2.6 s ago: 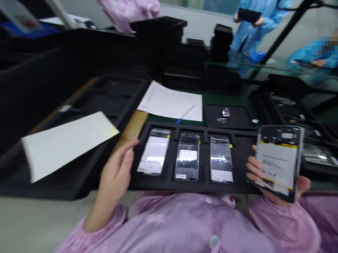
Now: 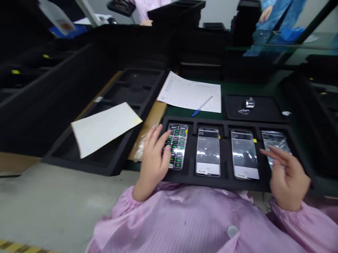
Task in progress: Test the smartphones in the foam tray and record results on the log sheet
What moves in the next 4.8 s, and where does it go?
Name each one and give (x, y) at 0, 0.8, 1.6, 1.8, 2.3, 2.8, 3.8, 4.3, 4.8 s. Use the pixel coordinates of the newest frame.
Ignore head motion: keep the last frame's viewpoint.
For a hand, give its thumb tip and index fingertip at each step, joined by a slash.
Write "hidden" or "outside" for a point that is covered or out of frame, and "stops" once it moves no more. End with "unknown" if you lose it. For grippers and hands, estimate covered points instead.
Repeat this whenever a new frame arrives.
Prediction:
left hand: (167, 146)/(171, 132) (170, 144)/(172, 129) (171, 144)/(170, 129) (172, 145)/(173, 130) (205, 163)/(212, 148) (162, 147)/(165, 134) (166, 158)/(175, 153) (152, 165)/(164, 150) (171, 183)/(182, 170)
right hand: (274, 162)/(272, 146) (261, 162)/(255, 149) unknown

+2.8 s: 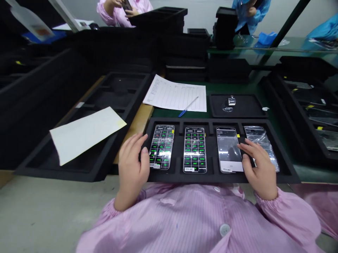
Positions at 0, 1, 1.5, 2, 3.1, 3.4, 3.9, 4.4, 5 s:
left hand: (145, 149)/(148, 136) (151, 160)/(161, 154) (134, 167)/(147, 151) (156, 183)/(167, 170) (153, 148)/(161, 138) (154, 146)/(161, 135) (158, 144)/(157, 133) stops
right hand: (244, 155)/(238, 146) (235, 159)/(231, 149) (211, 162)/(206, 145) (219, 174)/(209, 168) (281, 156)/(272, 151) (275, 153)/(274, 142) (275, 152)/(271, 145) stops

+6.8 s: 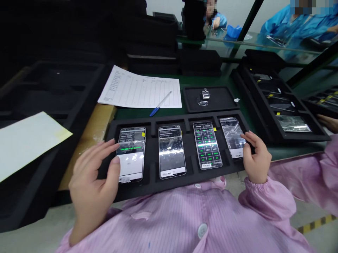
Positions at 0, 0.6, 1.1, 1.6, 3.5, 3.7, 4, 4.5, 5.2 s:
smartphone in loose plastic film: (233, 137) (233, 137) (233, 137) (233, 137) (233, 137) (233, 137) (233, 137) (233, 137) (224, 140)
smartphone with yellow sticker: (131, 154) (131, 154) (131, 154) (131, 154) (123, 157) (124, 158) (128, 156) (135, 158) (133, 158)
left hand: (119, 157)/(120, 145) (118, 157)/(121, 144) (117, 159)/(120, 147) (113, 154)/(112, 142) (73, 112)/(122, 127) (110, 149)/(134, 142) (123, 158)/(130, 137) (128, 149)/(116, 135) (228, 149)/(217, 134)
right hand: (247, 144)/(246, 133) (246, 144)/(242, 135) (246, 145)/(242, 137) (246, 144)/(242, 136) (259, 145)/(246, 139) (258, 145)/(245, 139) (250, 147)/(247, 140) (236, 138)/(243, 130) (247, 146)/(249, 121)

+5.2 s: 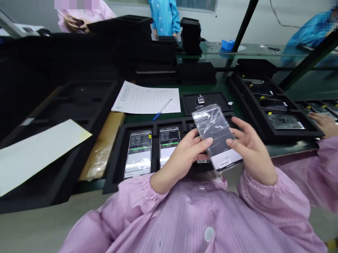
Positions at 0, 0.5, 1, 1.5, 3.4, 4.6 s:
smartphone in loose plastic film: (217, 138) (203, 140) (190, 130) (191, 131) hidden (229, 124)
smartphone with yellow sticker: (201, 155) (201, 155) (201, 155) (201, 155) (201, 155) (203, 146)
left hand: (211, 140)/(206, 131) (195, 136)/(197, 139) (189, 132)/(182, 125) (189, 137)/(179, 127) unknown
right hand: (228, 137)/(233, 119) (200, 168)/(202, 164) (202, 167)/(198, 164) (196, 166)/(196, 169) (269, 141)/(270, 138) (244, 102)/(226, 111)

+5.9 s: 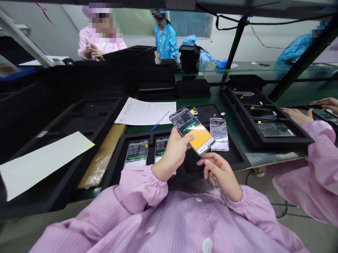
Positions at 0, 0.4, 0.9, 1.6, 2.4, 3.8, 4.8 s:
smartphone in loose plastic film: (219, 134) (219, 134) (219, 134) (222, 130) (227, 125) hidden (220, 144)
smartphone with yellow sticker: (192, 131) (188, 131) (202, 153) (198, 151) stops
small metal USB plug: hidden (223, 157) (233, 155) (233, 156) hidden hidden hidden
left hand: (199, 135)/(190, 126) (199, 138)/(191, 131) (208, 144)/(201, 126) unknown
right hand: (204, 160)/(203, 163) (223, 157)/(222, 167) (233, 153)/(237, 163) (234, 158)/(233, 162) (234, 157)/(235, 157) (245, 158)/(239, 164) (174, 163)/(170, 157)

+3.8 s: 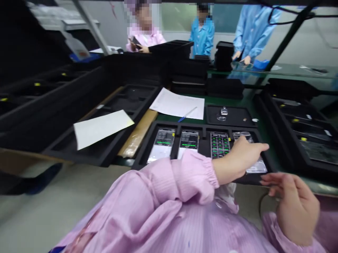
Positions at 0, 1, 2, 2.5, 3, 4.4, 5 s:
smartphone with yellow sticker: (162, 145) (162, 145) (145, 134) (157, 144) (163, 147) stops
smartphone with yellow sticker: (189, 143) (189, 143) (189, 143) (189, 143) (189, 143) (176, 124) (188, 144)
small metal USB plug: hidden hidden hidden (204, 150) (220, 154) (215, 174) (265, 162)
right hand: (281, 173)/(269, 177) (198, 156)/(194, 150) (156, 161)/(164, 168) (202, 154)/(204, 160) (218, 157)/(218, 162) (215, 172)/(221, 184) (268, 166)/(266, 173)

